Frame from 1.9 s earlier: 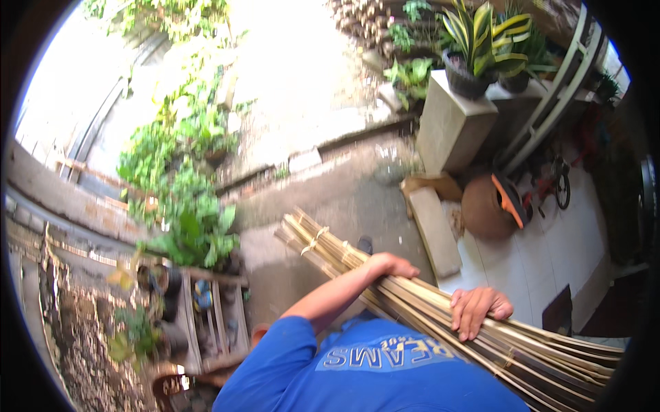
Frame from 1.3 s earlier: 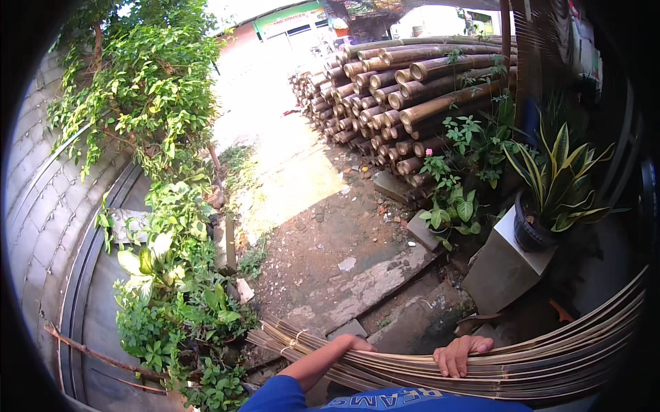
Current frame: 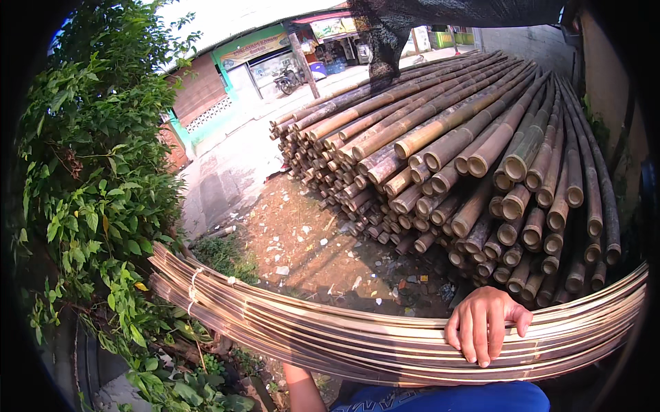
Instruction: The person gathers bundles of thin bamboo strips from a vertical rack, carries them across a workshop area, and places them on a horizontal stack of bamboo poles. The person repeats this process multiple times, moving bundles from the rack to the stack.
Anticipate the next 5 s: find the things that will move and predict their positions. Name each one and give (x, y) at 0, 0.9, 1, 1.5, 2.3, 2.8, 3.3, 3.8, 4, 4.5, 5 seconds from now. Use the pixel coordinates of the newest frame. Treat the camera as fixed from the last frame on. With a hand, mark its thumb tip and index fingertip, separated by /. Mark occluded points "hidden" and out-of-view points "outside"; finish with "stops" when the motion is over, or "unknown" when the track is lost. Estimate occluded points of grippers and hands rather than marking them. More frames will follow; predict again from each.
large bunch of bamboo strips: (402, 345) (302, 132) (305, 118) (317, 93) (367, 109) (352, 98) (352, 98) hidden hidden hidden hidden
tied bamboo strip bundle: hidden hidden hidden hidden (349, 104) (349, 104) (349, 104) (346, 114) (353, 119) (335, 96) (330, 116)
left hand: (294, 324)/(307, 326) (257, 151)/(263, 150) (265, 134)/(270, 134) (283, 102)/(288, 100) (346, 100)/(338, 108) (326, 100)/(331, 104) (294, 113)/(295, 113) (306, 116)/(311, 109) (304, 116)/(309, 109) (290, 104)/(294, 99) (295, 112)/(298, 108)
right hand: (522, 334)/(490, 357) (342, 96)/(336, 108) (341, 85)/(336, 96) (343, 72)/(337, 78) (359, 138)/(373, 133) (364, 139)/(377, 131) (356, 132)/(366, 128) (338, 110)/(348, 119) (345, 109)/(353, 118) (328, 83)/(332, 85) (325, 101)/(330, 104)

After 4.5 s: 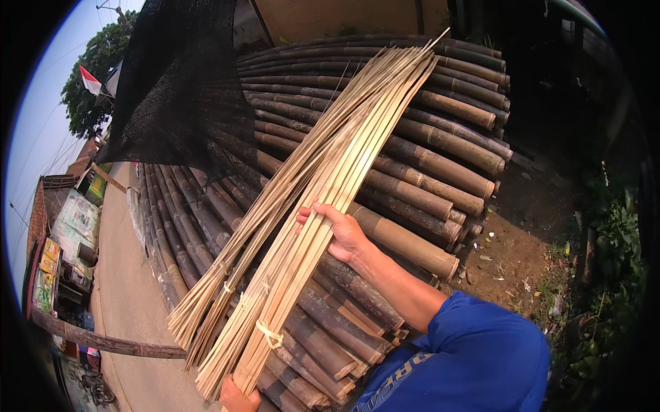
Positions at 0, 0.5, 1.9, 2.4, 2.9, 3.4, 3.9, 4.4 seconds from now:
tied bamboo strip bundle: (322, 225) (380, 242) (372, 255) stops
tied bamboo strip bundle: hidden (294, 237) (335, 228) (350, 249) (348, 234) stops
tied bamboo strip bundle: hidden hidden hidden (253, 211) (259, 207) (224, 214) (235, 170) (218, 153)
left hand: (259, 392)/(241, 380) (279, 379)/(265, 371) (266, 357)/(250, 350) (240, 306)/(222, 293) (219, 291)/(209, 281) (197, 360)/(174, 342) (213, 250)/(200, 243) (216, 236)/(194, 219)
right hand: (317, 205)/(311, 205) (379, 226)/(375, 222) (354, 191)/(341, 194) (361, 225)/(390, 199) (306, 236)/(314, 218) (251, 180)/(247, 181) (263, 125)/(269, 127) (331, 171)/(329, 172)

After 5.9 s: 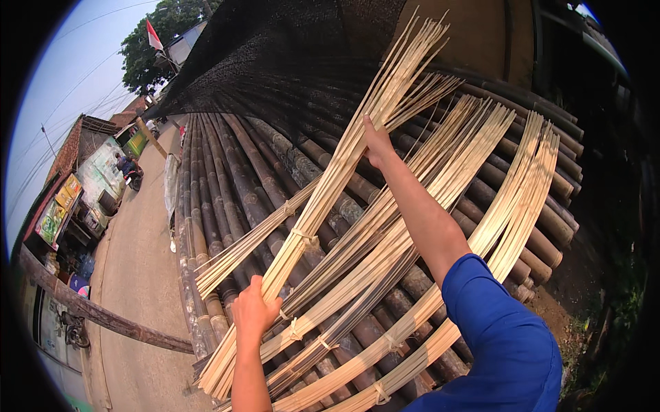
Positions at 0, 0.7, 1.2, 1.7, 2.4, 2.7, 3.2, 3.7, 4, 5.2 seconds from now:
tied bamboo strip bundle: hidden (356, 227) (356, 227) (372, 247) (394, 192) (408, 210) (361, 197) (375, 187) stops
tied bamboo strip bundle: hidden hidden hidden hidden hidden (403, 224) (403, 224) (386, 229) (405, 251) (369, 147)
left hand: (278, 298)/(261, 286) (288, 210)/(273, 176) (284, 334)/(257, 317) (247, 386)/(221, 367) (290, 349)/(271, 336) (343, 345)/(326, 291) (297, 305)/(281, 269) (268, 335)/(251, 333) (245, 329)/(229, 331) (271, 347)/(252, 335)
right hand: (366, 117)/(368, 125) (455, 214)/(449, 206) (432, 262)/(423, 264) (419, 213)/(384, 212) (439, 125)/(422, 134) (413, 192)/(423, 192) (373, 177)/(386, 170) (393, 255)/(386, 257) (353, 260)/(346, 273) (384, 86)/(377, 96)

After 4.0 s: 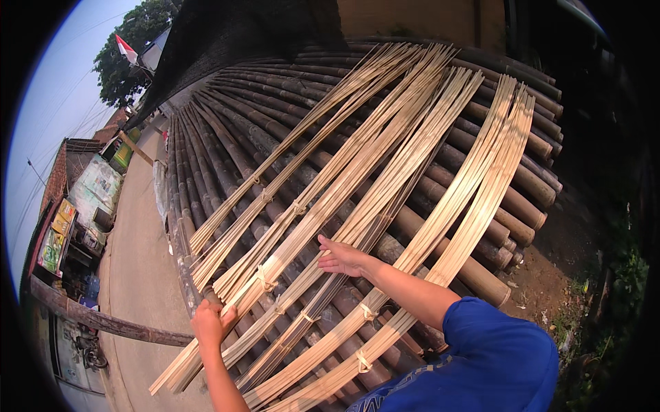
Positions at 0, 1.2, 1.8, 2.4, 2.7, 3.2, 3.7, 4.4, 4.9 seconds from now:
tied bamboo strip bundle: (315, 219) (297, 133) (293, 115) (302, 123) stops
tied bamboo strip bundle: (361, 218) (361, 218) (361, 218) (360, 208) (362, 210) (372, 203) (370, 173) (377, 194) (377, 194)
left hand: (233, 310)/(220, 313) (254, 322)/(237, 314) (232, 197)/(220, 190) (282, 298)/(258, 290) (271, 332)/(254, 327) (254, 373)/(236, 360) (308, 254)/(294, 242) (286, 369)/(259, 356) (255, 379)/(236, 373)
right hand: (321, 235)/(322, 248) (331, 69)/(329, 78) (400, 176)/(397, 167) (437, 216)/(427, 215) (388, 238)/(382, 238) (362, 188)/(353, 190) (402, 181)/(409, 183) (343, 255)/(341, 261) (369, 239)/(352, 245)

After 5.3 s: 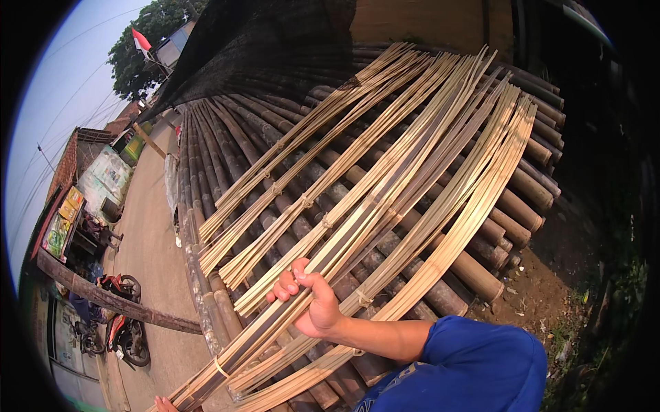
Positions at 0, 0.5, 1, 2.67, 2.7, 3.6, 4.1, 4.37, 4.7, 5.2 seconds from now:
tied bamboo strip bundle: (412, 245) (412, 245) (412, 245) (420, 229) (418, 227) (393, 200) (381, 192) (374, 187) (369, 179) (369, 180)
tied bamboo strip bundle: (340, 167) (340, 167) (340, 167) (340, 167) (340, 167) (340, 167) (337, 155) (332, 151) (328, 146) (328, 146)
tied bamboo strip bundle: (361, 187) (361, 187) (361, 187) (361, 187) (361, 187) (361, 187) (361, 187) (361, 187) (338, 141) (338, 152)
dark tied bamboo strip bundle: (340, 252) (326, 145) (345, 103) (292, 115) stops
left hand: (184, 395)/(162, 399) (231, 361)/(215, 361) (319, 157)/(312, 172) (311, 344)/(293, 331) (307, 343)/(290, 331) (318, 302)/(303, 287) (280, 238)/(270, 226) (267, 223)/(259, 212) (301, 220)/(288, 216) (286, 217)/(278, 208)
right hand: (298, 275)/(301, 278) (319, 117)/(317, 130) (324, 134)/(314, 142) (420, 262)/(412, 264) (414, 262)/(406, 263) (408, 178)/(417, 182) (387, 171)/(410, 171) (376, 168)/(398, 168) (374, 160)/(396, 163) (375, 165)/(397, 163)

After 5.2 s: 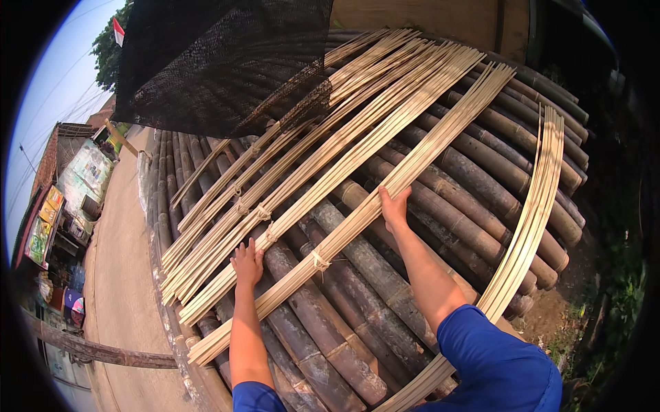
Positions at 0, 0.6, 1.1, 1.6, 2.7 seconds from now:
tied bamboo strip bundle: (495, 297) (484, 323) (478, 306) (425, 257) hidden
tied bamboo strip bundle: (371, 208) (356, 185) stops
left hand: (262, 253)/(251, 240) outside outside (300, 365)/(283, 353) unknown
right hand: (381, 187)/(408, 183) (515, 261)/(534, 239) (489, 238)/(495, 229) (512, 282)/(511, 260) (531, 384)/(530, 373)

